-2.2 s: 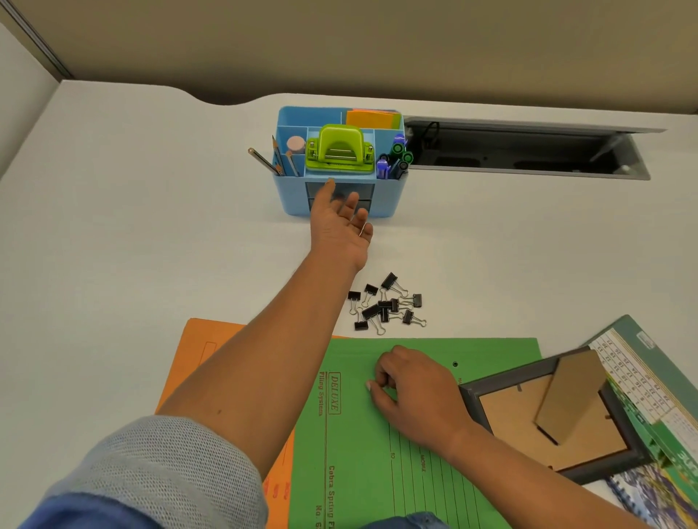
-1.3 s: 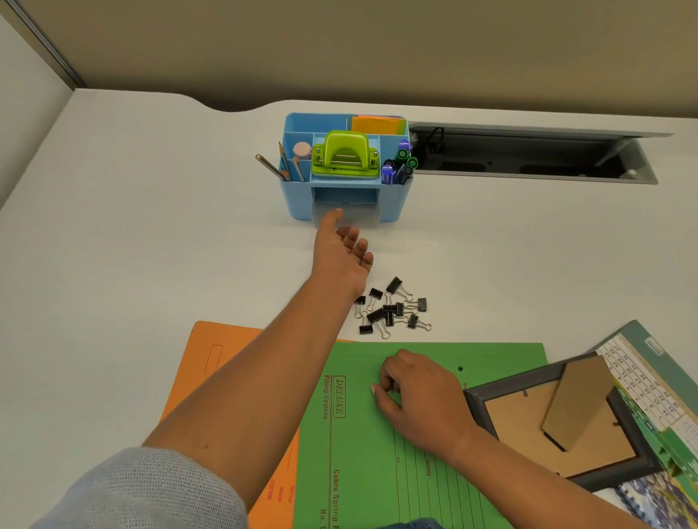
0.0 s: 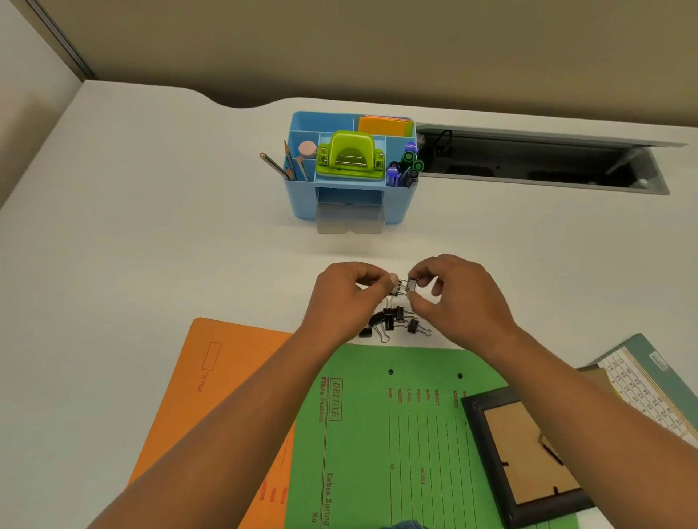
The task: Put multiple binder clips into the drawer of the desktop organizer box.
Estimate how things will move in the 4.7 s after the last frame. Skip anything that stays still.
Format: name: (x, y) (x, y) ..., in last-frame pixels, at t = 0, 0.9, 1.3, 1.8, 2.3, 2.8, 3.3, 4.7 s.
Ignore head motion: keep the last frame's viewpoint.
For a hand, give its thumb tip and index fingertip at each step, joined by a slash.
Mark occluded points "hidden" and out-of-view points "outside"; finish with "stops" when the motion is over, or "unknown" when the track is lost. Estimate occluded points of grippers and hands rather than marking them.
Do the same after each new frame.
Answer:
black binder clip: (407, 286) (350, 218) (349, 219) (350, 220) (355, 219) (350, 215) stops
black binder clip: (414, 326) (414, 326) (414, 326) (414, 326) (414, 326) (415, 324) (404, 305) (328, 210)
left hand: (394, 274)/(394, 277) (337, 197)/(340, 198) (341, 216)/(347, 207) (346, 245)/(348, 204) (352, 249)/(352, 213) (350, 238)/(348, 206) (407, 300)/(391, 287) (362, 311)/(359, 296)
right hand: (409, 292)/(410, 278) (413, 290)/(411, 276) (407, 318)/(410, 300) (408, 325)/(412, 304) (407, 325)/(411, 304) (407, 331)/(413, 315) (401, 317)/(402, 294) (410, 323)/(400, 299)

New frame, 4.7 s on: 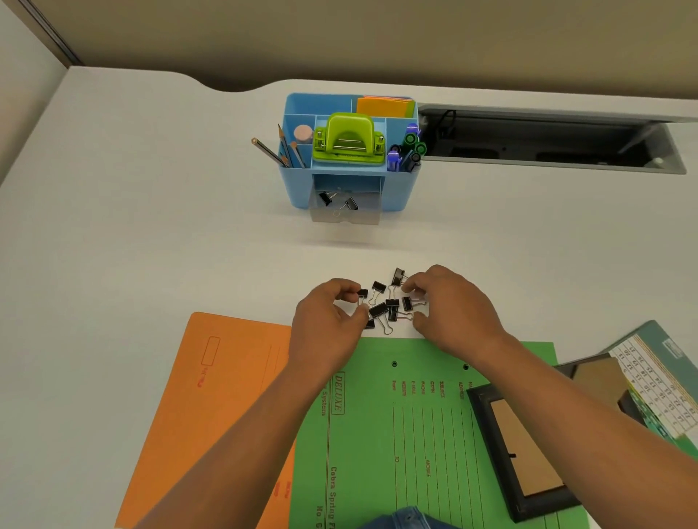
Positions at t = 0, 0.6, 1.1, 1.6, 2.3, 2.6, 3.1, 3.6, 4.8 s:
black binder clip: (409, 303) (389, 265) (360, 188) (373, 190) stops
black binder clip: (398, 277) (398, 277) (398, 277) (399, 277) (373, 255) (354, 195) stops
black binder clip: (362, 294) (362, 294) (362, 294) (362, 294) (362, 294) (362, 294) (362, 294) (360, 294) (325, 200)
left hand: (364, 303)/(360, 287) (393, 262)/(393, 274) (353, 183)/(357, 189) (336, 263)/(341, 262) (377, 251)/(377, 265) (361, 185)/(359, 206) (340, 230)/(342, 235) (369, 287)/(360, 270) (338, 219)/(331, 204)
right hand: (414, 314)/(403, 289) (388, 280)/(389, 263) (404, 273)/(403, 252) (405, 280)/(404, 263) (374, 269)/(368, 243) (392, 259)/(397, 220) (400, 293)/(397, 272) (391, 301)/(386, 282) (406, 302)/(402, 277)

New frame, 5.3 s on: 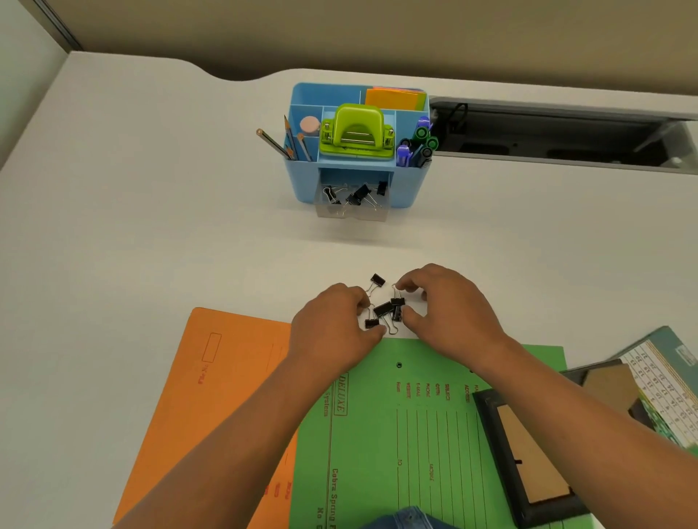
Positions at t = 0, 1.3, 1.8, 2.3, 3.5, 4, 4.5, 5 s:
black binder clip: (372, 323) (372, 193) (372, 193) (372, 193) (372, 193) hidden hidden hidden
black binder clip: (384, 310) (384, 310) (387, 311) (392, 303) (389, 305) (362, 194) (338, 192) (338, 192)
black binder clip: (398, 301) (398, 301) (398, 301) (398, 301) (398, 301) (398, 301) (398, 301) (404, 273)
left hand: (383, 320)/(369, 301) (324, 286)/(307, 270) (323, 285)/(306, 269) (323, 286)/(306, 270) (322, 286)/(306, 269) (322, 286)/(307, 269) (322, 286)/(307, 269) (389, 281)/(369, 269)
right hand: (401, 305)/(395, 285) (399, 226)/(399, 218) (381, 315)/(401, 299) (378, 309)/(394, 294) (380, 309)/(384, 298) (356, 202)/(356, 184) (411, 219)/(400, 203) (399, 279)/(414, 270)

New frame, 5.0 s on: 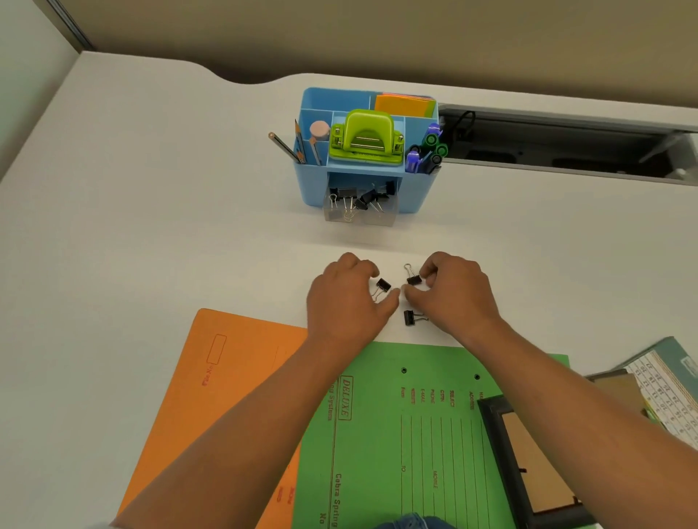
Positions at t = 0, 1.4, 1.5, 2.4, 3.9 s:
black binder clip: (383, 286) (385, 208) stops
black binder clip: (413, 279) (413, 253) (403, 235) (363, 195) hidden
black binder clip: (410, 317) (410, 317) (410, 317) (410, 317) (368, 195)
left hand: (396, 286)/(376, 273) (331, 280)/(310, 261) (329, 279)/(309, 261) (318, 279)/(309, 262) (320, 279)/(310, 261)
right hand: (405, 284)/(420, 275) (414, 262)/(418, 253) (404, 246)/(406, 233) (417, 320)/(399, 300) (370, 249)/(365, 228)

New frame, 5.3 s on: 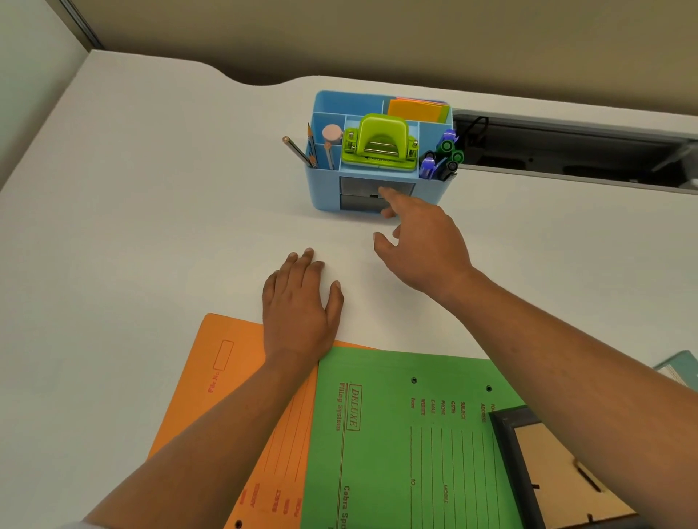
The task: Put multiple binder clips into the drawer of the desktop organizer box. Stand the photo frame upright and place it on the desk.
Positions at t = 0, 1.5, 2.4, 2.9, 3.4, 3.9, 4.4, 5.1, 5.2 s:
black photo frame: (567, 471) (590, 475) (589, 475) (530, 461) (522, 456) stops
spiral desk calendar: (681, 371) (681, 371) (681, 371) (681, 371) (681, 371) outside outside outside outside
left hand: (332, 285)/(318, 267) (515, 521)/(485, 426) outside/(530, 410) outside/(473, 390) outside/(666, 488) (639, 434)/(627, 416) outside/(679, 398) outside outside
right hand: (374, 231)/(383, 184) (650, 464)/(669, 434) (649, 466)/(657, 437) (605, 489)/(612, 439) outside outside outside outside outside

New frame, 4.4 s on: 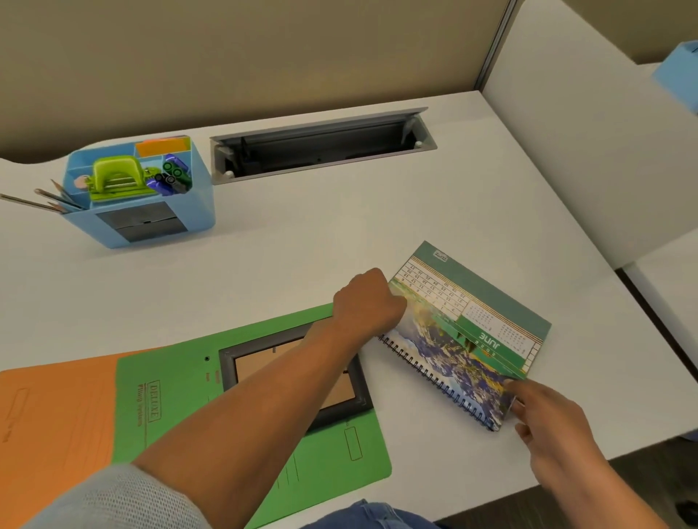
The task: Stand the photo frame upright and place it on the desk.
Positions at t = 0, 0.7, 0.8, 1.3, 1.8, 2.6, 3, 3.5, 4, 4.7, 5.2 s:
spiral desk calendar: (464, 333) (412, 250) (406, 241) (394, 206) (394, 164) (397, 172) stops
left hand: (396, 296)/(388, 292) (310, 205)/(324, 187) (303, 201)/(318, 184) (292, 146)/(317, 147) (314, 112)/(327, 118) (310, 126)/(337, 133) (313, 127)/(336, 123) (320, 136)/(342, 134) (302, 156)/(293, 142) (236, 373)/(213, 332) (264, 456)/(236, 340)
right hand: (506, 382)/(504, 383) (518, 244)/(514, 236) (505, 233)/(505, 229) (484, 184)/(482, 176) (462, 140)/(462, 133) (465, 158)/(468, 150) (467, 162)/(469, 155) (460, 165)/(473, 158) (459, 169)/(488, 162) (337, 335)/(344, 294) (342, 358)/(343, 344)

